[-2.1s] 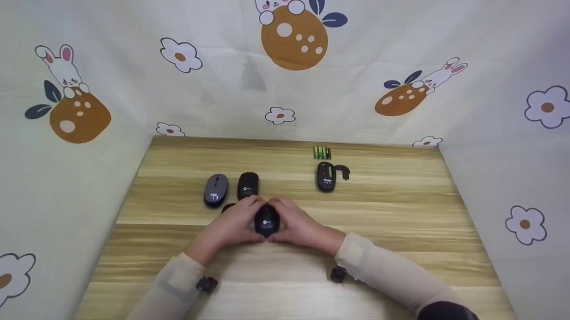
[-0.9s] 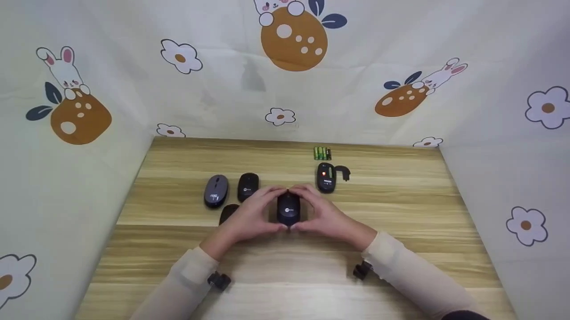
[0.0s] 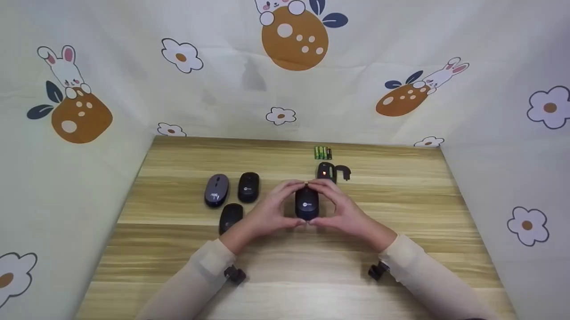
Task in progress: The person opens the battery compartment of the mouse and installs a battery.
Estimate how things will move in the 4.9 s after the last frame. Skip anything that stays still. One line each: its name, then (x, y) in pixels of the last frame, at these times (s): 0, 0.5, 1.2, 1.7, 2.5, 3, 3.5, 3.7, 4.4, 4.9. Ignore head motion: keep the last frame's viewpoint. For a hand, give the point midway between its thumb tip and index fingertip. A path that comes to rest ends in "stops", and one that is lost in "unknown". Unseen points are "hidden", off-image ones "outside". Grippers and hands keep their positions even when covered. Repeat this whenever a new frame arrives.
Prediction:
left hand: (301, 205) (306, 204) (306, 203) (308, 204) (311, 201) (310, 202) (310, 200) (310, 199) stops
right hand: (305, 206) (310, 207) (312, 205) (314, 203) (316, 201) (315, 201) (314, 201) stops

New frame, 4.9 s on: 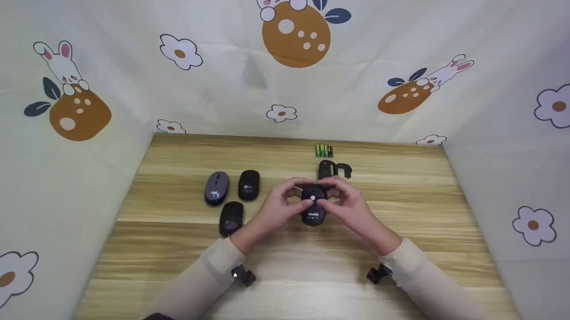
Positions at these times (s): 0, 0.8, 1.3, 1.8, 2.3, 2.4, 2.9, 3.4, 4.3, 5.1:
black battery cover: (313, 189) (314, 190) (315, 189) (318, 186) (322, 183) (322, 183) (327, 180) (333, 177) (352, 170) (362, 166)
right hand: (314, 195) (313, 199) (313, 197) (315, 192) (320, 188) (321, 187) (326, 182) (332, 181) (350, 173) (361, 169)

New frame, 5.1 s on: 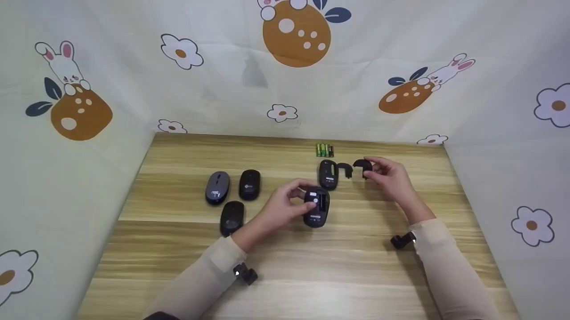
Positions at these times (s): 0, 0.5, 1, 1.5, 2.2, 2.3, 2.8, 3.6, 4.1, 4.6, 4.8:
right hand: (361, 169) (363, 170) (360, 171) (359, 172) (358, 172) (358, 172) (358, 170) (338, 151) (328, 150) stops

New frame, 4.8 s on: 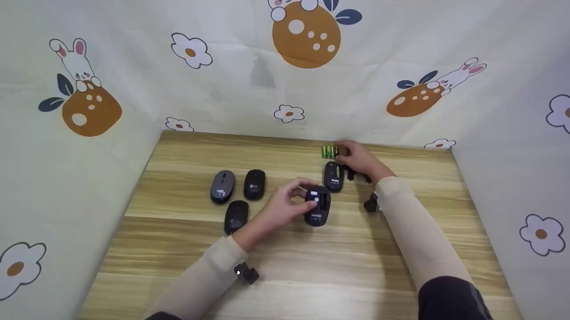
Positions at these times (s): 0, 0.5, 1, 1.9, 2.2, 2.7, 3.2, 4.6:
black and gold battery: (338, 152) (340, 151) (343, 152) (347, 155) (346, 158) (345, 162) (342, 169) (327, 187)
right hand: (332, 153) (336, 155) (338, 153) (344, 156) (342, 160) (341, 166) (338, 172) (322, 190)

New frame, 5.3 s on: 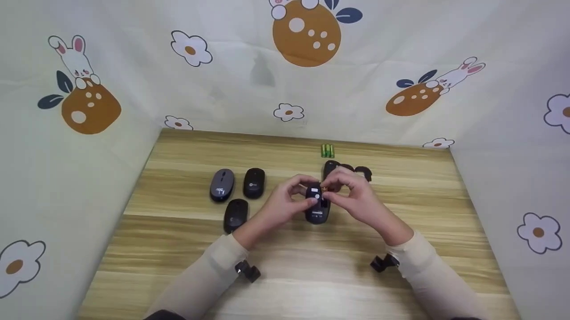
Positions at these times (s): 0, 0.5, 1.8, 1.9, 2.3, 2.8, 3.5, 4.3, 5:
black wireless mouse: (318, 203) (318, 201) (319, 200) (320, 200) (320, 200) (319, 201) (317, 198) (317, 191) (314, 179)
black and gold battery: (324, 192) (323, 193) (326, 196) (326, 196) (327, 197) (326, 197) (324, 191) (324, 184) (320, 173)
left hand: (314, 194) (315, 192) (316, 192) (316, 192) (316, 192) (316, 192) (312, 187) (312, 194) (309, 182)
right hand: (319, 194) (319, 194) (321, 192) (321, 192) (322, 189) (321, 190) (316, 202) (315, 194) (312, 183)

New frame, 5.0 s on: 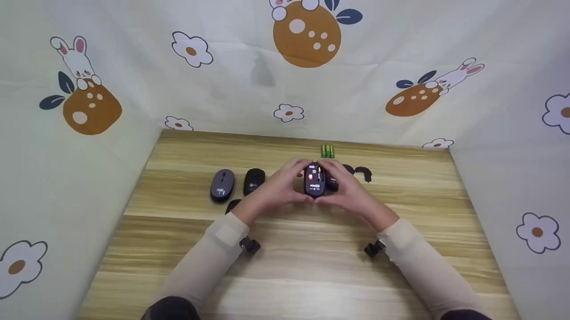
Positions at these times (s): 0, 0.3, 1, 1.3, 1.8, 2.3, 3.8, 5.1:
left hand: (309, 182) (309, 179) (309, 177) (309, 178) (309, 179) (309, 180) (280, 167) (249, 182)
right hand: (313, 183) (312, 179) (310, 178) (310, 178) (309, 179) (309, 180) (292, 176) (255, 183)

